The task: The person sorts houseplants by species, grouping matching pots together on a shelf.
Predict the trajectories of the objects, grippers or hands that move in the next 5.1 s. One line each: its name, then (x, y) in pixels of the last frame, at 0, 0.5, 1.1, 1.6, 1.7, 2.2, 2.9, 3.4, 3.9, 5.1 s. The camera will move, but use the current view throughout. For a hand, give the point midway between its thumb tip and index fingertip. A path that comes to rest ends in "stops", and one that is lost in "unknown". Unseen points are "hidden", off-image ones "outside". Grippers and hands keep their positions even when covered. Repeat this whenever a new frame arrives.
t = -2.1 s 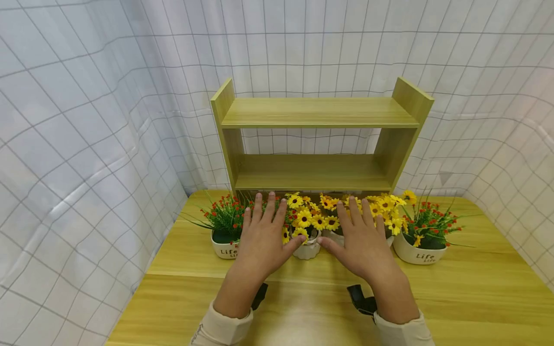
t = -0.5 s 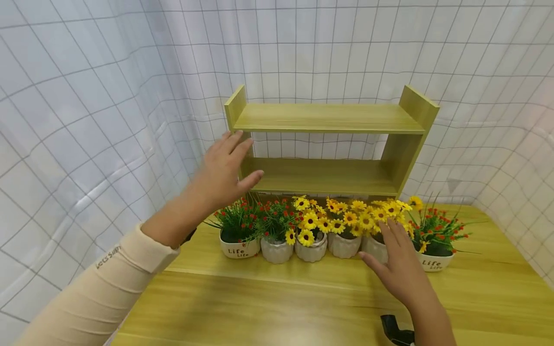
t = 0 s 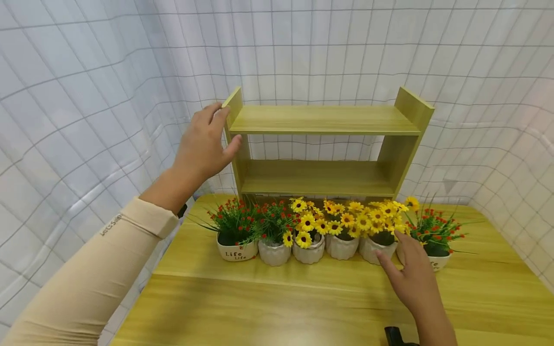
yellow sunflowers in white ribbed pot: (379, 234) (379, 234) (379, 234) (379, 234) (379, 234) (379, 234) (379, 229) (379, 229) (387, 232) (416, 201)
right hand: (376, 241) (383, 245) (383, 249) (382, 248) (381, 247) (379, 244) (373, 239) (372, 237) (381, 241) (404, 216)

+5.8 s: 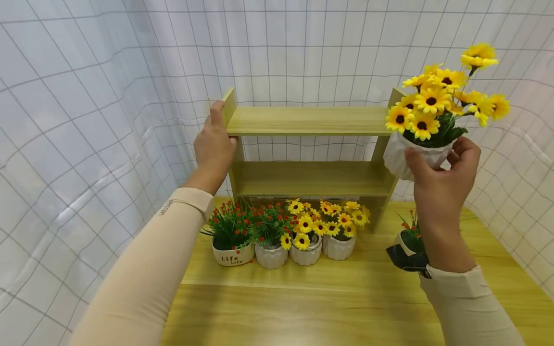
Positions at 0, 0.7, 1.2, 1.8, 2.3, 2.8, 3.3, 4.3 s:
yellow sunflowers in white ribbed pot: hidden (405, 101) (398, 91) (389, 86) (387, 84) (382, 82) stops

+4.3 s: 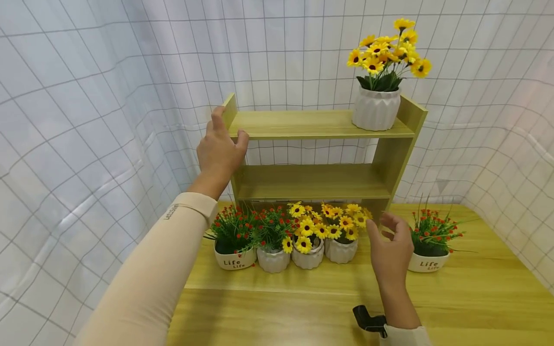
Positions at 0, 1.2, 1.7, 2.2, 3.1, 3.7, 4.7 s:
yellow sunflowers in white ribbed pot: (343, 235) (343, 235) (343, 235) (344, 234) (344, 233) (354, 229) (367, 211)
right hand: (366, 216) (339, 243) (336, 240) (336, 239) (335, 236) (348, 233) (362, 216)

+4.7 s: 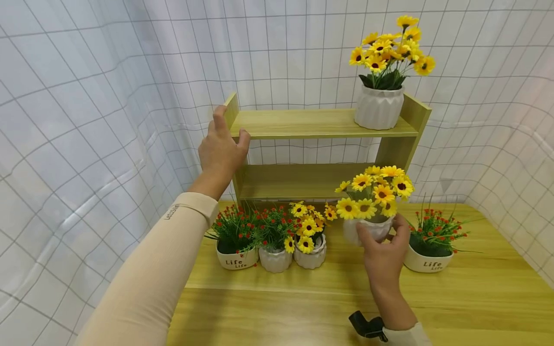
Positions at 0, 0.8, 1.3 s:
yellow sunflowers in white ribbed pot: (370, 211) (389, 146) (370, 109)
right hand: (365, 216) (382, 154) (365, 121)

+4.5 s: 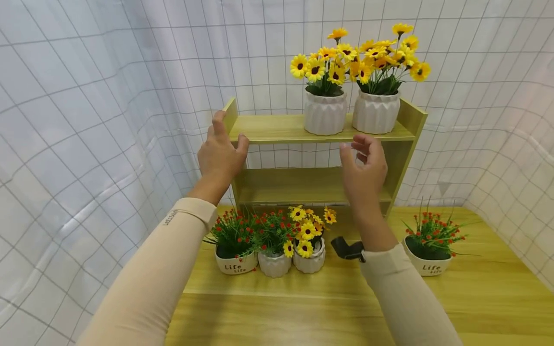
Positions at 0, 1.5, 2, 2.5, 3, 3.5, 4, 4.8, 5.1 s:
yellow sunflowers in white pot with twine: (308, 242) (308, 242) (308, 242) (309, 241) (311, 240) (322, 231) (331, 219) (343, 189) (341, 173)
right hand: (338, 142) (310, 247) (305, 247) (304, 246) (307, 245) (316, 239) (325, 228) (339, 200) (337, 184)

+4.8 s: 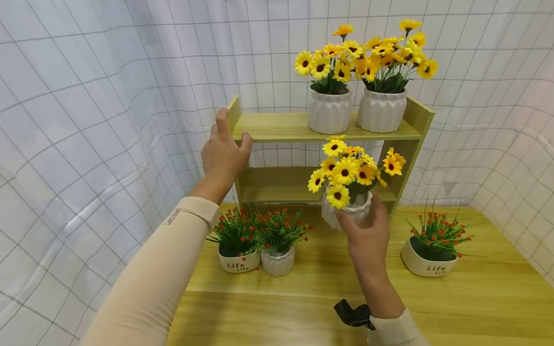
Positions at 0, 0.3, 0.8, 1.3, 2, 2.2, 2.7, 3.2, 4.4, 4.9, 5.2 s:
yellow sunflowers in white pot with twine: (348, 189) (347, 172) (339, 138) (321, 113) (307, 104) (305, 101) (300, 98) (288, 96) (270, 89) stops
right hand: (343, 199) (342, 184) (336, 152) (318, 127) (306, 117) (304, 115) (295, 111) (284, 110) (264, 105) (271, 108) (296, 129)

